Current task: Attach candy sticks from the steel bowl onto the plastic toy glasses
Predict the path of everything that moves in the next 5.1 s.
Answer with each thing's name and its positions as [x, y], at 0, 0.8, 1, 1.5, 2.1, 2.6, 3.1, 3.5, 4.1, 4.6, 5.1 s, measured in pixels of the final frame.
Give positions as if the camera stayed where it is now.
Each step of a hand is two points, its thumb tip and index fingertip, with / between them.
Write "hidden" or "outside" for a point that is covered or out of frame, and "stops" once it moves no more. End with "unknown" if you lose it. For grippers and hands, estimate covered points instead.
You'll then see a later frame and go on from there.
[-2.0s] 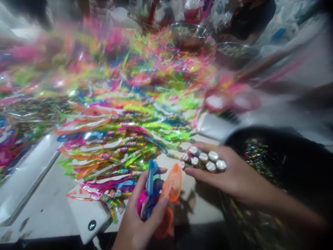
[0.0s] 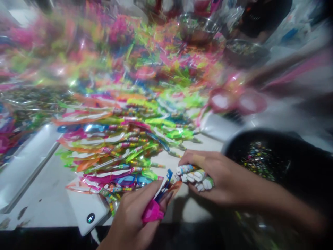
bunch of wrapped candy sticks: [195, 177] [188, 113] [189, 124] [196, 167] [190, 198] [203, 115] [190, 131] [177, 173] [188, 166] [194, 173] [201, 182]
blue toy glasses: [164, 187] [148, 169] [150, 171] [161, 186] [162, 182] [159, 117] hidden hidden hidden hidden hidden
pink toy glasses: [153, 212] [138, 188] [137, 187] [150, 209] [154, 206] [82, 208] [131, 180] [122, 166] [116, 179] [111, 183] [112, 186]
left hand: [161, 197]/[171, 185] [152, 174]/[148, 156] [154, 173]/[156, 164] [164, 190]/[170, 179] [162, 195]/[168, 179] [96, 180]/[115, 193] [109, 164]/[116, 147] [108, 168]/[100, 168] [152, 176]/[140, 175] [154, 178]/[139, 182] [153, 180]/[140, 186]
right hand: [187, 181]/[178, 172] [182, 116]/[185, 118] [178, 131]/[177, 126] [179, 177]/[168, 165] [181, 200]/[166, 183] [187, 112]/[186, 114] [181, 133]/[182, 128] [156, 180]/[156, 164] [165, 174]/[163, 153] [169, 173]/[167, 167] [172, 183]/[168, 173]

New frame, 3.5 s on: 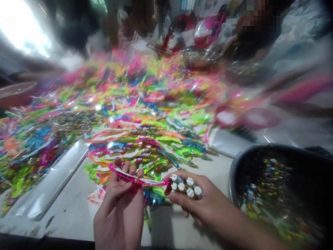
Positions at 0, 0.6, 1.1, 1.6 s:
bunch of wrapped candy sticks: [186, 187] [195, 180] [200, 186] [206, 194]
pink toy glasses: [139, 178] [135, 188] [133, 190] [134, 193]
left hand: [129, 179]/[124, 178] [164, 188]/[155, 187] [165, 190]/[154, 191] [165, 191]/[154, 195]
right hand: [167, 192]/[167, 178] [175, 186]/[172, 168] [178, 185]/[176, 180] [181, 195]/[177, 185]

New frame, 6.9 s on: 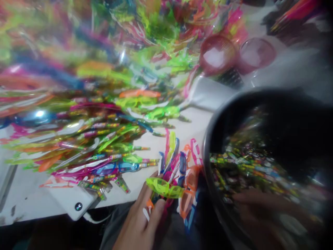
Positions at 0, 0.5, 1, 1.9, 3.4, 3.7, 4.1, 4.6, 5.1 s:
bunch of wrapped candy sticks: hidden hidden [199, 194] [187, 197] hidden [205, 184] [211, 188] [209, 188] [200, 195]
orange toy glasses: [149, 207] [141, 203] [149, 191] [163, 189] [30, 98] [34, 89] stops
pink toy glasses: hidden hidden hidden hidden hidden hidden [164, 187] [157, 193] [161, 185]
neon green toy glasses: [165, 187] [159, 206] [159, 206] hidden hidden hidden hidden hidden hidden
left hand: [157, 199]/[157, 178] [140, 167]/[140, 176] [145, 195]/[149, 170] [151, 202]/[161, 188] [20, 107]/[30, 78] [151, 185]/[155, 169] [159, 187]/[164, 183] [149, 207]/[152, 199] [163, 210]/[168, 196]

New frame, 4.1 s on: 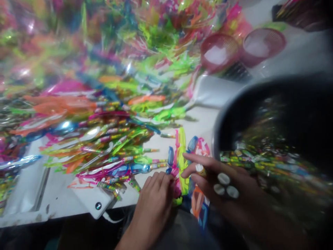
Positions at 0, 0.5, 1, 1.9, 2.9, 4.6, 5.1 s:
bunch of wrapped candy sticks: [221, 184] [219, 185] [211, 192] [203, 195] [202, 191] hidden hidden
pink toy glasses: [175, 187] [169, 194] [171, 183] [171, 176] [169, 174] [31, 74] hidden
left hand: [171, 187]/[175, 183] [161, 208]/[164, 199] [174, 206]/[179, 194] [171, 194]/[177, 181] [171, 189]/[176, 180] [68, 101]/[82, 87] [180, 181]/[177, 166]
right hand: [196, 177]/[185, 158] [194, 178]/[185, 158] [192, 192]/[180, 188] [198, 190]/[180, 181] [199, 187]/[178, 177] unknown

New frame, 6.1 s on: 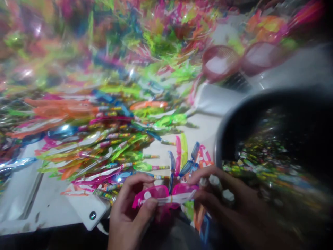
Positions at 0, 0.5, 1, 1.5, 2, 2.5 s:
bunch of wrapped candy sticks: [217, 188] [205, 203] [212, 207] [205, 216] [202, 205] [207, 214]
pink toy glasses: [166, 197] [173, 200] [149, 195] [160, 191] [134, 232] [160, 235]
left hand: [154, 193]/[150, 183] [162, 200]/[159, 201] [121, 183]/[123, 178] [184, 209]/[169, 199] [181, 221]/[160, 224] [191, 230]/[171, 232]
right hand: [193, 192]/[192, 191] [195, 199]/[179, 189] [197, 203]/[186, 200] [195, 208]/[180, 207] [195, 206]/[184, 202] [197, 210]/[186, 201]

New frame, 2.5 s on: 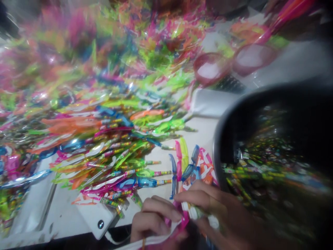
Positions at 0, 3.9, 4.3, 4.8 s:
bunch of wrapped candy sticks: [203, 216] hidden [226, 196] [213, 200]
pink toy glasses: [156, 237] [121, 194] stops
blue toy glasses: [138, 183] [78, 195] [86, 195] [93, 193]
left hand: [185, 231]/[166, 234] [106, 194]/[114, 170] [119, 200]/[124, 184] [169, 220]/[172, 212]

